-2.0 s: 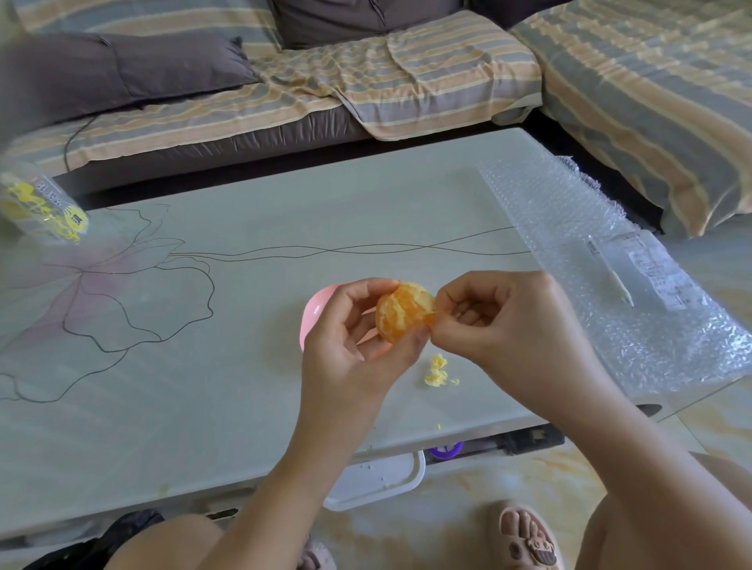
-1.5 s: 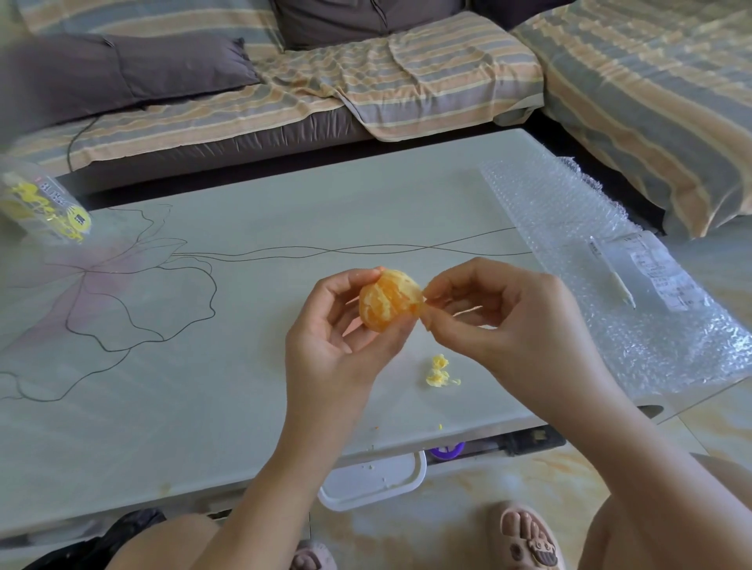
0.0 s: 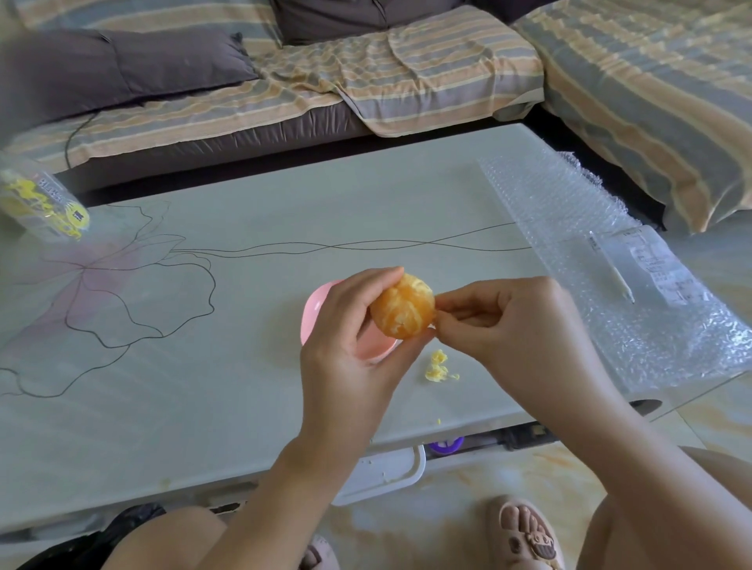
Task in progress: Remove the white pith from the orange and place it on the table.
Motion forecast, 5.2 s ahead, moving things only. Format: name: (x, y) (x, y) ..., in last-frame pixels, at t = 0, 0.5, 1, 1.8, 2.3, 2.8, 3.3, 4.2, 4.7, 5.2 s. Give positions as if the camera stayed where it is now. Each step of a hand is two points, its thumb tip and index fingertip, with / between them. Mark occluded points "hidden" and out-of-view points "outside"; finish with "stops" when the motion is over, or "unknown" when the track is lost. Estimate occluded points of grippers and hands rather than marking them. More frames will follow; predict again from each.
peeled orange: (402, 307) (406, 306) (394, 314) (393, 321) (399, 317) (393, 297) (392, 297) (384, 281) (379, 284) (372, 282)
left hand: (434, 323)/(400, 269) (432, 324)/(403, 272) (392, 299)/(397, 295) (379, 306)/(402, 307) (427, 337)/(415, 300) (418, 323)/(392, 268) (425, 320)/(395, 264) (402, 299)/(363, 251) (417, 296)/(383, 249) (405, 300)/(355, 252)
right hand: (432, 318)/(424, 312) (438, 313)/(435, 321) (458, 333)/(439, 334) (450, 320)/(446, 325) (434, 310)/(425, 304) (423, 308)/(418, 297) (428, 302)/(420, 290) (409, 292)/(408, 285) (418, 283)/(411, 275) (404, 293)/(400, 279)

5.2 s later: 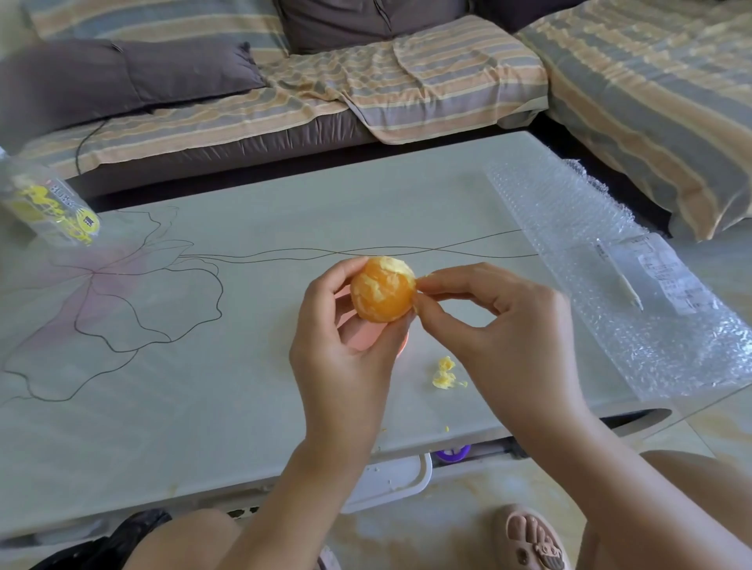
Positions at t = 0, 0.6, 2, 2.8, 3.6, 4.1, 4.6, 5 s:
peeled orange: (383, 289) (399, 297) (398, 307) (402, 307) (400, 310) (401, 313) stops
left hand: (416, 307)/(367, 259) (424, 317)/(395, 251) (443, 325)/(405, 270) (429, 323)/(401, 269) (438, 333)/(406, 280) (439, 331)/(411, 282) (428, 337)/(410, 282) (434, 330)/(411, 278)
right hand: (415, 300)/(412, 286) (420, 302)/(430, 303) (422, 319)/(433, 318) (431, 314)/(438, 305) (442, 311)/(450, 307) (437, 306)/(425, 299) (443, 312)/(431, 313) (436, 313)/(423, 298)

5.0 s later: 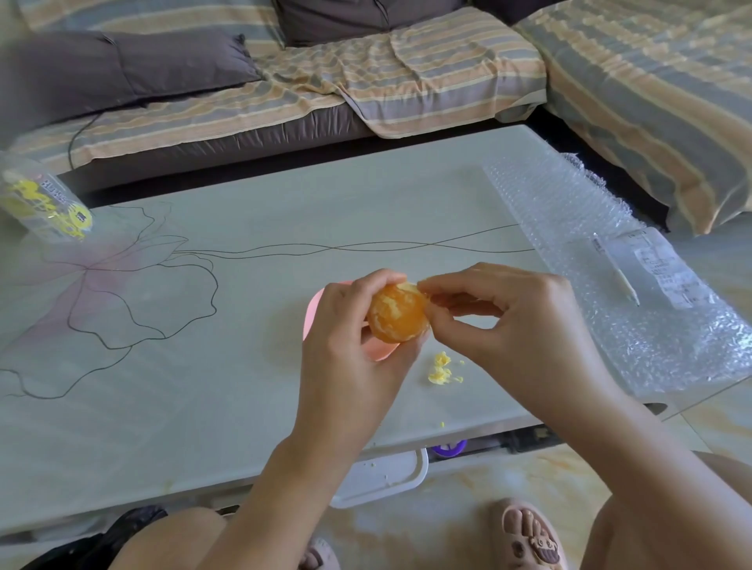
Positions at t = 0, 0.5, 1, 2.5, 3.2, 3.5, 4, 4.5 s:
peeled orange: (397, 313) (405, 316) (382, 337) (397, 343) (405, 340) (409, 338) stops
small strip of white pith: hidden hidden hidden hidden (437, 333) (444, 326) (450, 320) (435, 327)
left hand: (428, 326)/(405, 273) (439, 340)/(416, 286) (404, 377)/(388, 317) (419, 366)/(410, 314) (428, 366)/(422, 317) (432, 365)/(425, 314) (431, 374)/(428, 307) (437, 371)/(420, 292)
right hand: (430, 308)/(416, 294) (455, 307)/(443, 306) (465, 336)/(436, 326) (427, 341)/(418, 336) (447, 329)/(435, 334) (444, 335)/(436, 336) (444, 328)/(438, 328) (430, 334)/(423, 313)

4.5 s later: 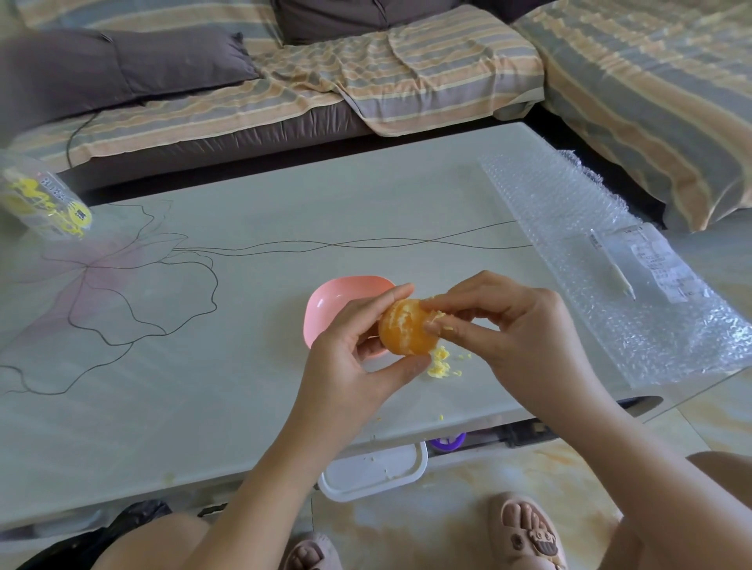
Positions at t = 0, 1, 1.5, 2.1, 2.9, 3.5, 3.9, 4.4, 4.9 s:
peeled orange: (409, 328) (419, 341) (418, 343) (386, 315) (381, 321) (389, 315) (389, 316) (411, 340) (407, 355)
small strip of white pith: (434, 319) (446, 311) (448, 312) (445, 353) (457, 370) stops
left hand: (435, 362)/(418, 285) (442, 380)/(438, 307) (434, 382)/(435, 298) (400, 344)/(399, 300) (379, 331)/(390, 311) (378, 330)/(401, 305) (412, 348)/(394, 287) (427, 376)/(421, 320) (427, 389)/(428, 327)
right hand: (428, 325)/(422, 305) (450, 292)/(443, 301) (453, 294)/(449, 304) (464, 353)/(453, 354) (457, 343)/(445, 337) (457, 324)/(444, 318) (453, 319)/(437, 306) (431, 344)/(418, 323) (428, 368)/(432, 363)

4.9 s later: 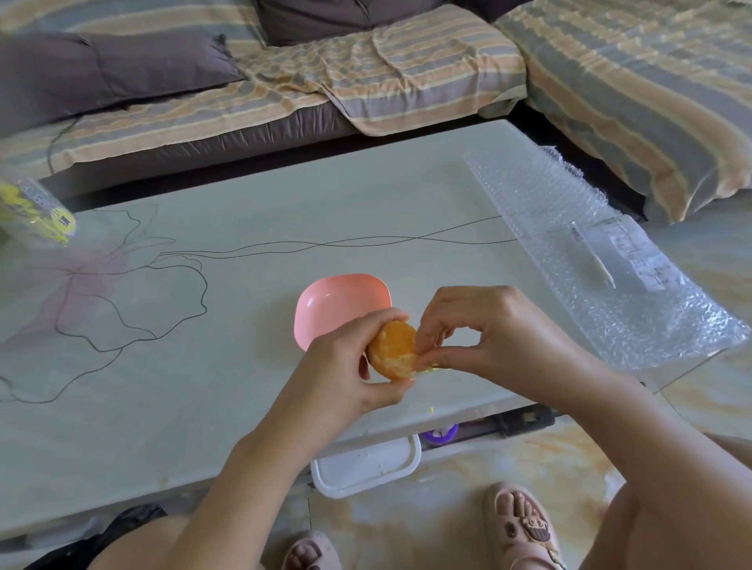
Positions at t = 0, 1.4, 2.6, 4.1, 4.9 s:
peeled orange: (395, 349) (382, 324) (396, 346) (404, 323) (381, 307)
left hand: (415, 381)/(414, 321) (414, 352)/(401, 297) (402, 374)/(412, 352) (417, 355)/(423, 302) (421, 329)/(391, 286)
right hand: (415, 360)/(418, 355) (426, 324)/(450, 322) (418, 349)/(425, 338) (437, 329)/(447, 309) (437, 302)/(427, 299)

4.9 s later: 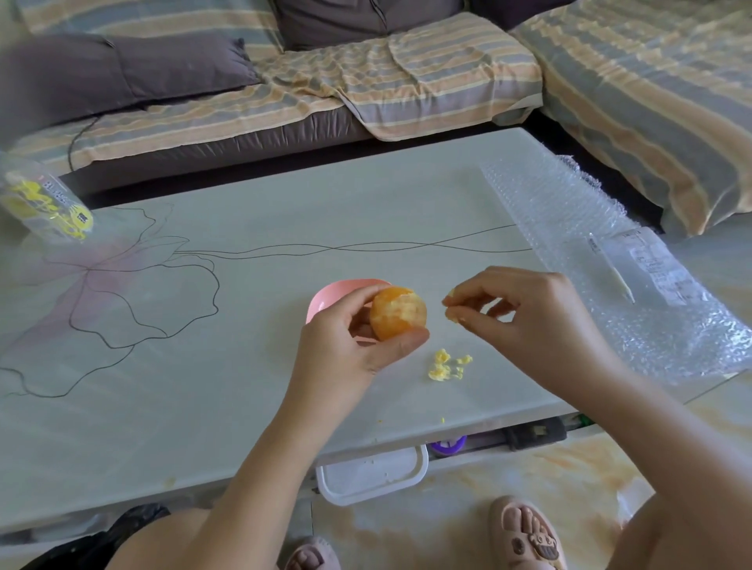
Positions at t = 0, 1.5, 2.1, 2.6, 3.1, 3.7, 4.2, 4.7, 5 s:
peeled orange: (397, 315) (401, 329) (408, 312) (408, 307) (407, 310) (405, 305) (414, 309) (406, 311) (413, 313)
left hand: (438, 338)/(407, 294) (424, 364)/(397, 305) (430, 333)/(397, 263) (433, 333)/(395, 261) (427, 330)/(388, 264) (426, 330)/(389, 262) (446, 339)/(412, 266) (399, 317)/(394, 267) (407, 319)/(400, 271)
right hand: (454, 311)/(444, 308) (444, 311)/(437, 314) (433, 323)/(486, 324) (435, 317)/(477, 314) (437, 318)/(494, 319) (432, 314)/(430, 295) (439, 327)/(443, 321) (433, 330)/(435, 322) (435, 332)/(441, 334)

